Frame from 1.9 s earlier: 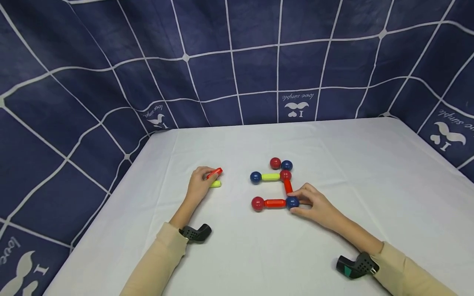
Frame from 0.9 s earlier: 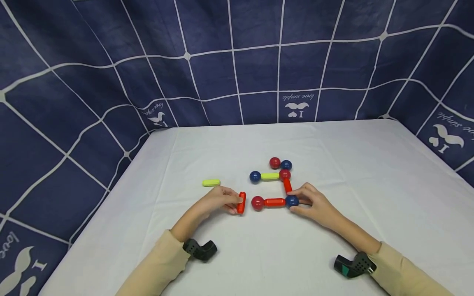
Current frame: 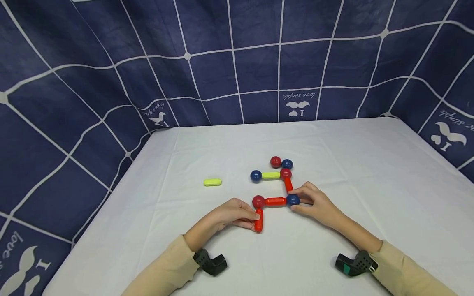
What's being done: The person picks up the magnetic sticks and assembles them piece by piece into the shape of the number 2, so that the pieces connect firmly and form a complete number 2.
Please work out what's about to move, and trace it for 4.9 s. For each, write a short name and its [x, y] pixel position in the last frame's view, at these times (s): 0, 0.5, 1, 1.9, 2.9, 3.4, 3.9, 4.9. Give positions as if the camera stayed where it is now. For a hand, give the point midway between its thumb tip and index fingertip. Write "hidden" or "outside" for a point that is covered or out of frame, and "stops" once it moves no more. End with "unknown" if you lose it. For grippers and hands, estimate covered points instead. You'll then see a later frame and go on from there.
blue magnetic ball: [287, 164] [287, 164] [287, 164] [287, 164] [287, 164] [288, 163] [293, 167] [268, 228]
left hand: [257, 222] [256, 222] [253, 210] [263, 206] [264, 206] [263, 205] [263, 203] [261, 196]
right hand: [288, 203] [288, 203] [288, 203] [288, 204] [291, 162] [288, 161] [291, 165] [264, 232]

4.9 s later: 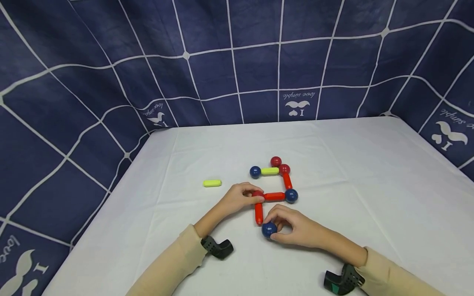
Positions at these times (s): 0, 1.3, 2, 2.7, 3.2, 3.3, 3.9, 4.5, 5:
blue magnetic ball: [269, 229] [262, 232] stops
left hand: [262, 197] [264, 196] [262, 197] [262, 198] [262, 199] [262, 199] [261, 197] [226, 179] [212, 184]
right hand: [265, 233] [265, 223] [287, 197] stops

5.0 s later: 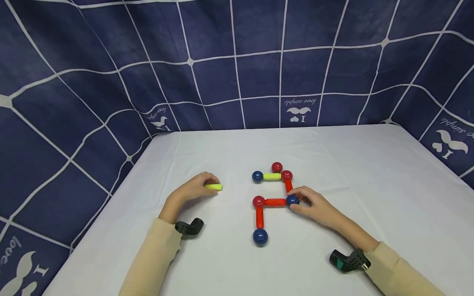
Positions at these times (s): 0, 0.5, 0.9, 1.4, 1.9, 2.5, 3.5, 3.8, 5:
yellow-green magnetic stick: [213, 187] [225, 176] [257, 189] [273, 216] [278, 230] [281, 236] stops
left hand: [214, 188] [225, 180] [253, 194] [270, 221] [274, 236] [277, 243] stops
right hand: [287, 203] [287, 203] [287, 203] [286, 201] [287, 203] [287, 203] [287, 202] [290, 190] [277, 167]

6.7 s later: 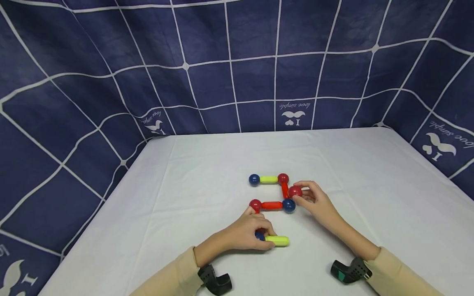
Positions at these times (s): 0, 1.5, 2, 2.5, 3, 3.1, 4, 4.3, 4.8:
red magnetic stick: hidden hidden hidden [258, 222] [258, 222] [258, 222] [258, 206] [257, 188] [256, 178]
yellow-green magnetic stick: [277, 240] [278, 239] [278, 240] [279, 240] [279, 240] [279, 240] [279, 223] [273, 206] [270, 194]
blue magnetic ball: [260, 235] [260, 235] [260, 235] [258, 241] [260, 241] [260, 241] [260, 221] [256, 202] [254, 191]
red magnetic ball: [295, 192] [297, 239] [297, 239] [297, 239] [298, 240] [298, 240] [297, 226] [290, 207] [285, 197]
magnetic stick and ball assembly: [285, 191] [285, 191] [285, 191] [285, 191] [285, 191] [285, 191] [283, 178] [282, 168] [280, 162]
left hand: [273, 246] [274, 245] [274, 246] [261, 241] [261, 245] [260, 245] [262, 225] [257, 204] [254, 192]
right hand: [293, 193] [294, 240] [293, 241] [294, 239] [297, 209] [294, 208] [286, 192] [284, 178] [282, 172]

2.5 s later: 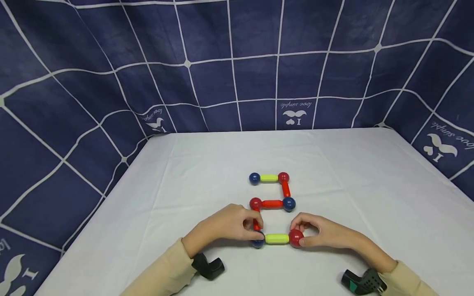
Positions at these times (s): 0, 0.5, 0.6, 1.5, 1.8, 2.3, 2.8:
red magnetic stick: [257, 220] [257, 220] [257, 220] [258, 205] [257, 186] [256, 176] [255, 177]
yellow-green magnetic stick: [277, 238] [277, 238] [277, 238] [279, 222] [273, 204] [270, 193] [270, 191]
blue magnetic ball: [258, 239] [259, 239] [259, 239] [260, 220] [256, 201] [254, 190] [255, 190]
red magnetic ball: [296, 238] [298, 239] [298, 239] [296, 225] [290, 206] [285, 196] [286, 191]
magnetic stick and ball assembly: [286, 189] [286, 189] [286, 189] [283, 177] [282, 167] [280, 161] [279, 161]
left hand: [260, 239] [260, 243] [260, 243] [261, 223] [257, 203] [254, 190] [256, 192]
right hand: [293, 238] [296, 208] [294, 207] [286, 191] [285, 177] [283, 171] [281, 170]

